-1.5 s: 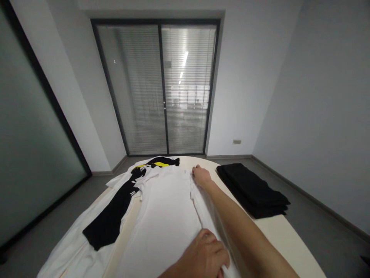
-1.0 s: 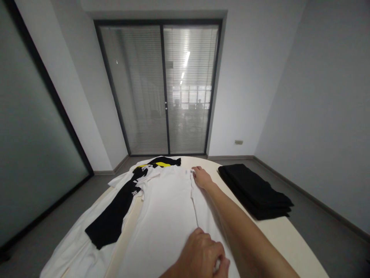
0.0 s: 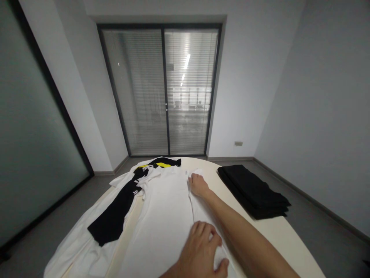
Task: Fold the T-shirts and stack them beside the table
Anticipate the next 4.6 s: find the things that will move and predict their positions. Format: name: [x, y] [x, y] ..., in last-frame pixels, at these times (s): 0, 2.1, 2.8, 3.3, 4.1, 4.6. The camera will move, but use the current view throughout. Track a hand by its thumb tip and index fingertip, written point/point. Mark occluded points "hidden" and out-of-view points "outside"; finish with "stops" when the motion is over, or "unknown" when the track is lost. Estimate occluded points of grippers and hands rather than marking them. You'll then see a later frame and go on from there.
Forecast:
white T-shirt: [171, 221] [188, 239] [192, 241] [189, 236] [194, 239] [202, 235]
right hand: [190, 178]/[192, 176] [220, 206]/[219, 197] [219, 210]/[214, 199] [202, 201]/[203, 191] [208, 194]/[207, 190] [212, 198]/[213, 189]

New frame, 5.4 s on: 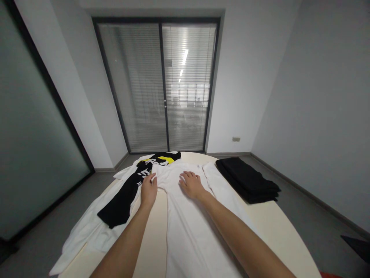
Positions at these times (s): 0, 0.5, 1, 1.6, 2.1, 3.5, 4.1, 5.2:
white T-shirt: [200, 212] [199, 208] [199, 209] [200, 209] [200, 209] [200, 208] [200, 209] [208, 210]
left hand: [155, 177]/[156, 174] [166, 180]/[169, 176] [165, 187]/[169, 184] [169, 190]/[169, 183] [165, 189]/[169, 189] [165, 187]/[165, 186] [172, 184]/[168, 182] [193, 206]/[198, 199]
right hand: [181, 181]/[181, 175] [173, 177]/[170, 173] [172, 181]/[175, 169] [182, 176]/[179, 171] [180, 173]/[180, 174] [180, 175]/[180, 173] [179, 180]/[177, 179] [191, 173]/[192, 173]

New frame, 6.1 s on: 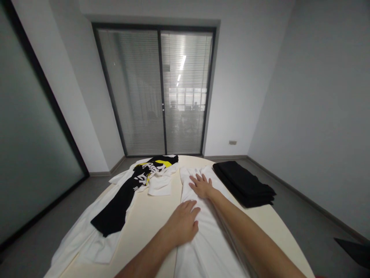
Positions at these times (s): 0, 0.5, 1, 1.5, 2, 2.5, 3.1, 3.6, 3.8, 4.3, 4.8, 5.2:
white T-shirt: [206, 215] [205, 212] [202, 213] [206, 221] [206, 222] [206, 223] stops
left hand: [197, 223]/[200, 211] [183, 208]/[184, 200] [174, 218]/[176, 199] [174, 228]/[174, 211] [166, 260]/[176, 219] unknown
right hand: [190, 183]/[191, 177] [189, 174]/[192, 169] [193, 181]/[193, 172] [181, 250]/[179, 217] [189, 272]/[182, 220] outside/[179, 267] outside [195, 240]/[187, 226] [193, 241]/[182, 221] [188, 232]/[181, 231] [193, 264]/[190, 255] outside

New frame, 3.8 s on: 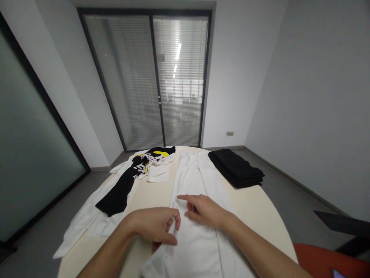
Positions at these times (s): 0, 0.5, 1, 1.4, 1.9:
left hand: [173, 250]/[177, 233] [173, 267]/[190, 249] [175, 220]/[179, 215] [177, 206]/[178, 199] [178, 213]/[185, 208]
right hand: [188, 214]/[178, 199] [184, 208]/[177, 208] [187, 230]/[184, 224] outside/[174, 277] [197, 254]/[194, 255]

